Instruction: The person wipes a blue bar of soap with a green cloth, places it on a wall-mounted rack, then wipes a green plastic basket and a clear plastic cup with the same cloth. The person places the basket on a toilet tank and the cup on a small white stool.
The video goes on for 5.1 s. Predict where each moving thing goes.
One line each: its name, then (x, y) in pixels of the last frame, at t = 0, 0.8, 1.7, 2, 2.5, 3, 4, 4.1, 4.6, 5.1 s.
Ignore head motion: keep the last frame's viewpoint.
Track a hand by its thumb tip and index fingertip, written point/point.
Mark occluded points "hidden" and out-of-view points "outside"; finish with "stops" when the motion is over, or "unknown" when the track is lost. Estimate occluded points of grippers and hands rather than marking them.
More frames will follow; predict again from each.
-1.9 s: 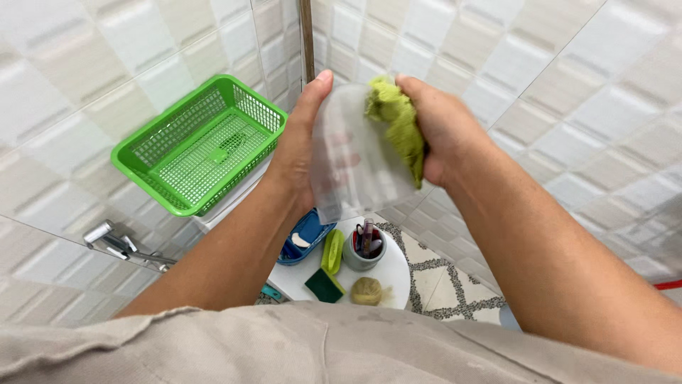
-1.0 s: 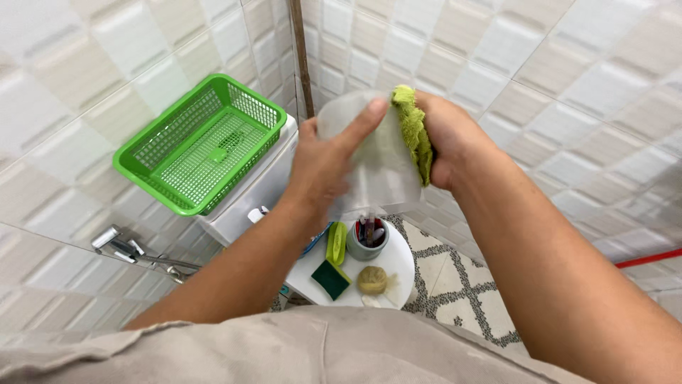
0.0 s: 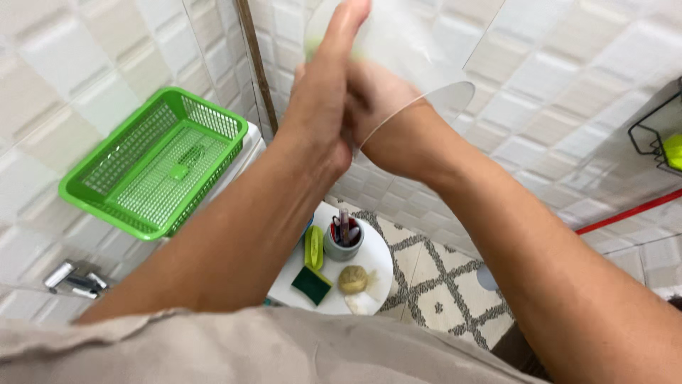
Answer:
clear plastic cup: (389, 66) (340, 50) (327, 64) (316, 63) (383, 80) (391, 60) (380, 72) (389, 76) (362, 105) (386, 113)
green cloth: (325, 48) (297, 91) (325, 106) (368, 58) (322, 60) (331, 33) (331, 79) (344, 94) (334, 169) (333, 117)
left hand: (342, 10)/(358, 48) outside/(325, 15) (250, 10)/(334, 34) (248, 28)/(332, 36) (332, 28)/(370, 48) (351, 8)/(373, 31) (297, 45)/(365, 64) (301, 44)/(369, 63) (348, 62)/(359, 108) (307, 53)/(350, 82)
right hand: (336, 98)/(311, 72) (317, 87)/(289, 68) (355, 90)/(316, 66) (396, 35)/(365, 32) (329, 81)/(336, 57) (314, 66)/(334, 53) (337, 86)/(312, 83) (343, 105)/(334, 103) (329, 154)/(308, 146) (332, 127)/(320, 108)

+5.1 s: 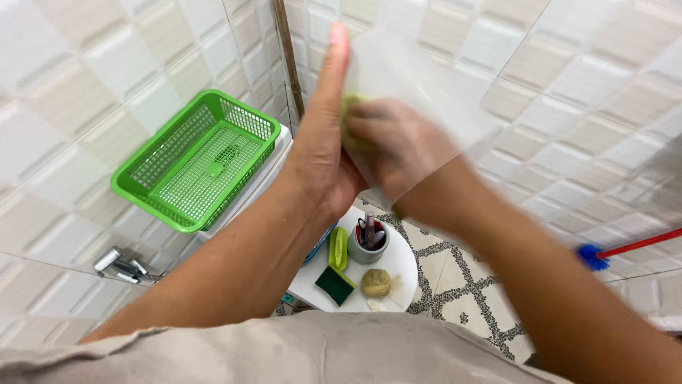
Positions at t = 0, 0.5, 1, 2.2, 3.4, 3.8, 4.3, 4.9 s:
clear plastic cup: (410, 115) (381, 92) (411, 107) (325, 90) (405, 174) (384, 190) (366, 123) (436, 86)
green cloth: (357, 119) (352, 145) (364, 79) (454, 181) (464, 153) (439, 170) (488, 113) (400, 60)
left hand: (333, 57)/(374, 84) (299, 33)/(368, 55) (328, 21)/(374, 44) (303, 50)/(326, 72) (418, 223)/(378, 106) (404, 206)/(369, 125) (310, 99)/(356, 120) (411, 64)/(409, 65)
right hand: (356, 130)/(345, 111) (370, 133)/(354, 104) (363, 84)/(361, 70) (480, 94)/(436, 122) (397, 94)/(381, 122) (381, 84)/(376, 113) (561, 98)/(518, 82) (405, 76)/(385, 56)

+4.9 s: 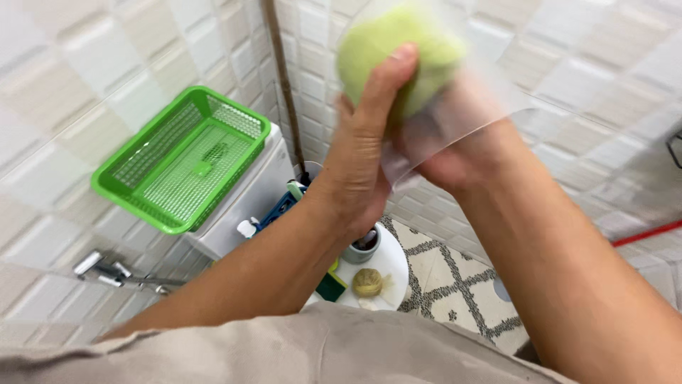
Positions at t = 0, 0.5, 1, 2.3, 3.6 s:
clear plastic cup: (432, 85) (397, 75) (354, 97) (346, 116) (337, 108)
green cloth: (396, 59) (345, 75) (332, 122) (375, 27) (382, 46)
left hand: (407, 62)/(405, 64) (324, 49)/(380, 55) (305, 43)/(355, 69) (318, 79)/(353, 94) (273, 79)/(361, 94)
right hand: (401, 75)/(381, 54) (368, 55)/(342, 52) (326, 123)/(314, 110) (380, 19)/(353, 46) (382, 39)/(368, 33)

